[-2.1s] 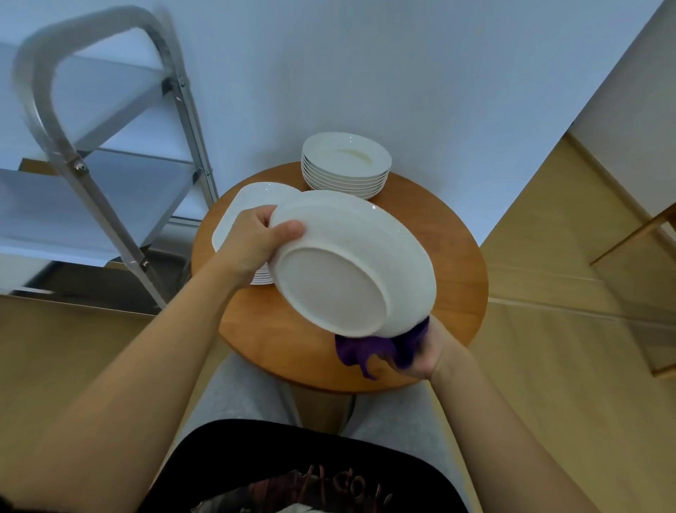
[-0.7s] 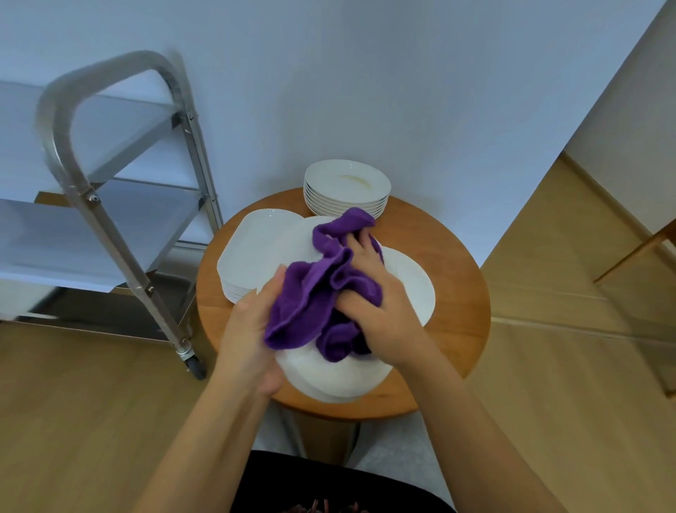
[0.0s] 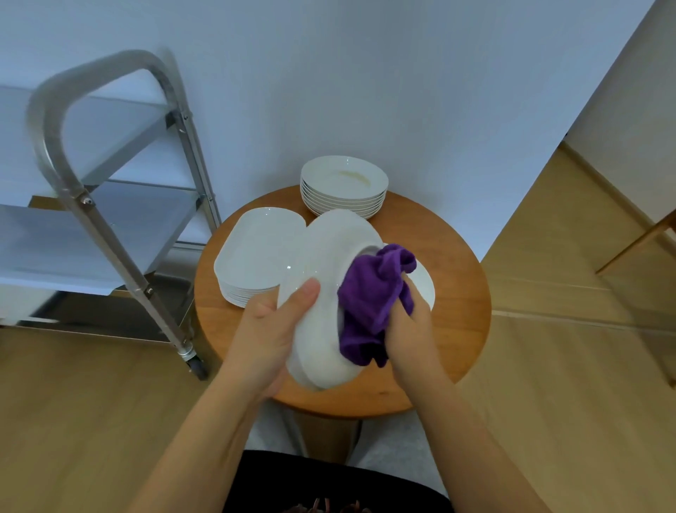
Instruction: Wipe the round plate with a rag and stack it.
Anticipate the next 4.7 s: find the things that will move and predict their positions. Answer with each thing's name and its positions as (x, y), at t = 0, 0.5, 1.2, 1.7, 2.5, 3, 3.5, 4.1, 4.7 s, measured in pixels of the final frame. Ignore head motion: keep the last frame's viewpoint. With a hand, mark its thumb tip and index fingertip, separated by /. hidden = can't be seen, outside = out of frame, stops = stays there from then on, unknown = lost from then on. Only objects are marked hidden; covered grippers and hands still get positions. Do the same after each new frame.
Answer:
purple rag: (373, 301) (434, 337) (421, 340) (439, 281) (430, 286) (420, 286) (412, 283) (376, 225) (388, 231)
round white plate: (333, 298) (350, 291) (346, 292) (354, 315) (371, 274) (374, 275) (375, 278) (370, 277) (370, 277)
left hand: (312, 288)/(331, 271) (395, 340)/(402, 296) (381, 371)/(377, 317) (296, 266)/(309, 272) (316, 248)/(316, 260) (318, 263)/(322, 258) (328, 276)/(320, 267) (324, 185)/(317, 202) (316, 183)/(317, 186)
right hand: (370, 279)/(371, 279) (445, 293)/(413, 290) (431, 305)/(403, 300) (421, 273)/(445, 249) (421, 281)/(425, 271) (408, 275)/(433, 253) (399, 275)/(417, 254) (372, 208)/(372, 204) (387, 210)/(387, 210)

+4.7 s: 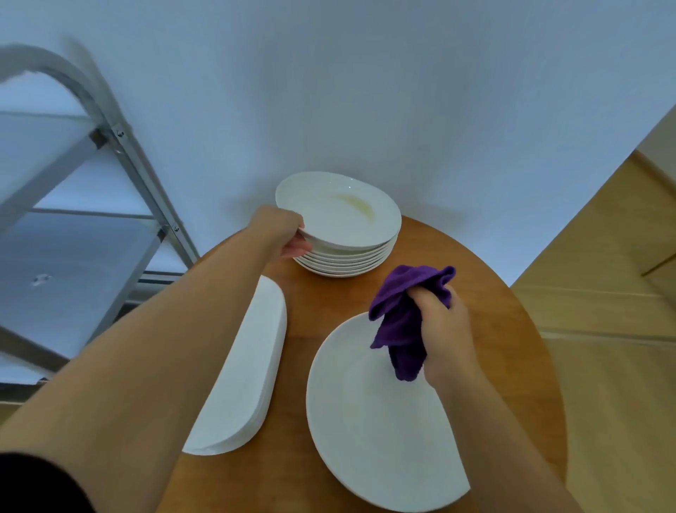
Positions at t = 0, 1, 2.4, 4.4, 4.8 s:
purple rag: (407, 314) outside outside outside outside
round white plate: (338, 209) outside outside hidden outside
left hand: (299, 227)/(300, 234) outside outside unknown
right hand: (404, 280)/(404, 278) outside/(555, 509) outside/(428, 446) outside outside/(385, 499)

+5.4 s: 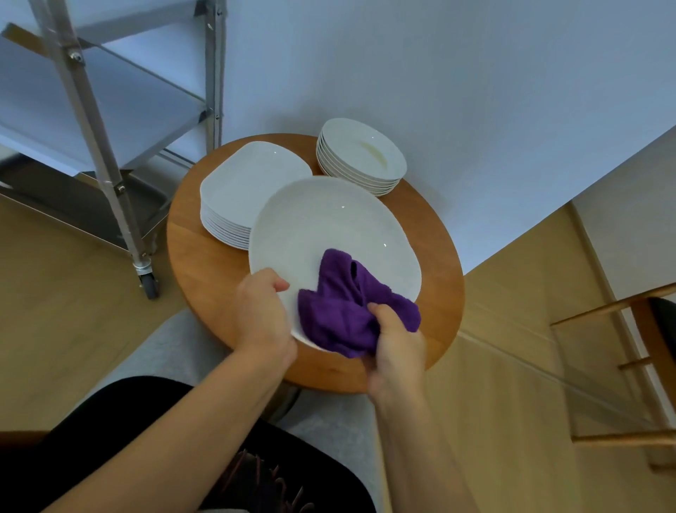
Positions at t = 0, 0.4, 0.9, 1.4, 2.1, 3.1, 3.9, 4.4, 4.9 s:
purple rag: (352, 309) (388, 321) (355, 322) (383, 329) (417, 364) (497, 227) (412, 258) (413, 297) (410, 331)
round white plate: (335, 261) (358, 273) (348, 263) (357, 275) (387, 281) (377, 245) (364, 243) (376, 235) (381, 259)
left hand: (291, 281)/(292, 275) (294, 225)/(290, 221) (295, 230)/(297, 228) (296, 218)/(295, 210) (302, 211)/(312, 208) (335, 166)/(332, 202) (307, 184)/(317, 201) (409, 278)/(336, 258) (371, 252)/(343, 219)
right hand: (362, 304)/(370, 296) (398, 305)/(406, 296) (368, 311)/(381, 299) (389, 316)/(398, 308) (401, 339)/(369, 337) (460, 209)/(538, 198) (356, 291)/(385, 255) (508, 229)/(448, 241) (424, 301)/(440, 291)

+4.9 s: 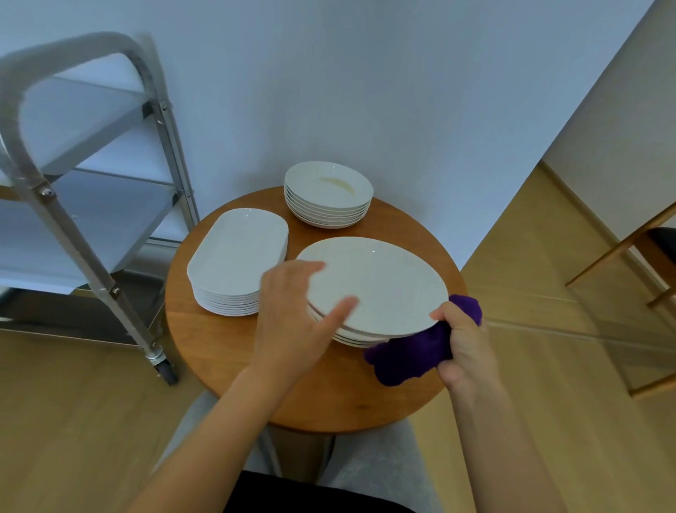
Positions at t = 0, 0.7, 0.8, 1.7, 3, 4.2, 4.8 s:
purple rag: (420, 347) (421, 332) (417, 330) (374, 268) (375, 274) (385, 286) (466, 303)
round white plate: (372, 287) (357, 285) stops
round white plate: (328, 185) (328, 185) (328, 185) (331, 179) (329, 182) (360, 218) (330, 318)
left hand: (356, 288)/(323, 264) (312, 303)/(323, 325) (313, 305)/(321, 332) (314, 191)/(314, 209) (302, 201)/(305, 203) (322, 216)/(319, 237) (263, 291)/(271, 278)
right hand: (423, 314)/(436, 299) (419, 301)/(444, 291) (417, 298)/(439, 288) (369, 234)/(386, 226) (370, 242)/(389, 232) (390, 253)/(394, 243) (484, 268)/(476, 255)

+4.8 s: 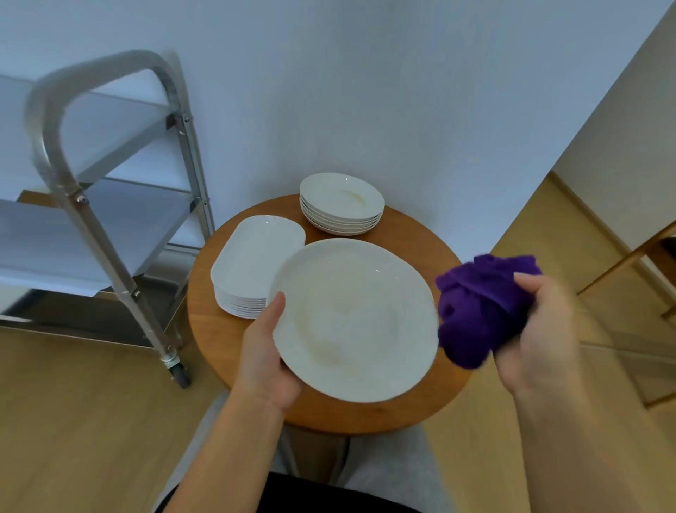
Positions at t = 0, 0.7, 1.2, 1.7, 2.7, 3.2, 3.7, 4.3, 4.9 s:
purple rag: (484, 307) (369, 338) (379, 378) (379, 385) (339, 379) (425, 349) (439, 345) (383, 324) (415, 284)
round white plate: (354, 319) (361, 373) (338, 365) (356, 402) (333, 346) (366, 285) (342, 286) (363, 350) (360, 305)
left hand: (289, 293)/(296, 280) (291, 329)/(322, 307) (263, 335)/(310, 318) (292, 329)/(337, 336) (282, 313)/(301, 312) (308, 302)/(294, 293) (313, 303)/(295, 266) (373, 344)/(364, 295) (327, 314)/(328, 253)
right hand: (502, 274)/(493, 261) (298, 340)/(303, 296) (334, 437)/(312, 399) (355, 452)/(311, 404) (311, 420)/(326, 334) (381, 341)/(388, 280) (425, 307)/(421, 296) (371, 344)/(343, 255) (417, 303)/(399, 237)

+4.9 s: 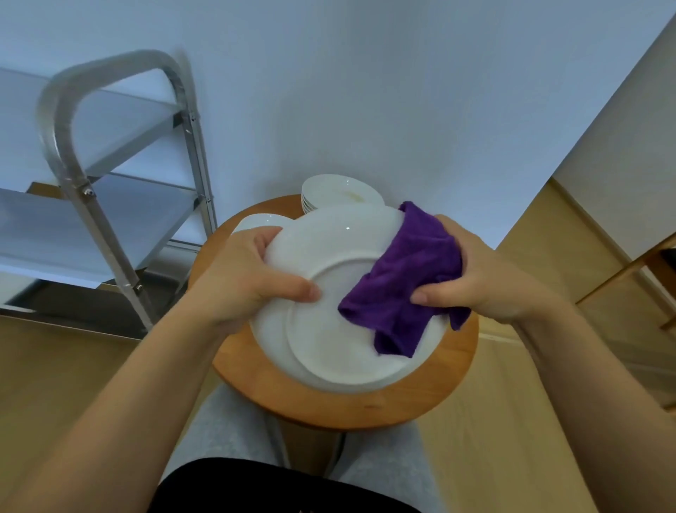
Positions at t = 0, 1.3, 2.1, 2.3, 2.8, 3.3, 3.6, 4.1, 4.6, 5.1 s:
purple rag: (407, 280) (397, 301) (358, 300) (378, 311) (441, 333) (446, 339) (478, 308) (451, 286) (436, 285) (419, 276)
round white plate: (351, 297) (352, 292) (334, 291) (327, 294) (378, 288) (364, 304) (355, 289) (371, 290) (367, 293) (370, 288)
left hand: (320, 306)/(324, 249) (322, 251)/(322, 237) (305, 264)/(313, 265) (297, 254)/(296, 253) (420, 353)/(412, 317) (292, 295)/(295, 289) (291, 275)/(294, 273) (324, 270)/(321, 274) (321, 278)/(313, 270) (387, 296)/(367, 242)
right hand: (408, 299)/(393, 235) (394, 302)/(420, 292) (348, 327)/(354, 292) (377, 309)/(365, 304) (423, 289)/(430, 278) (431, 306)/(440, 304) (497, 263)/(516, 258) (466, 254)/(471, 250) (444, 255)/(450, 249) (424, 249)/(425, 242)

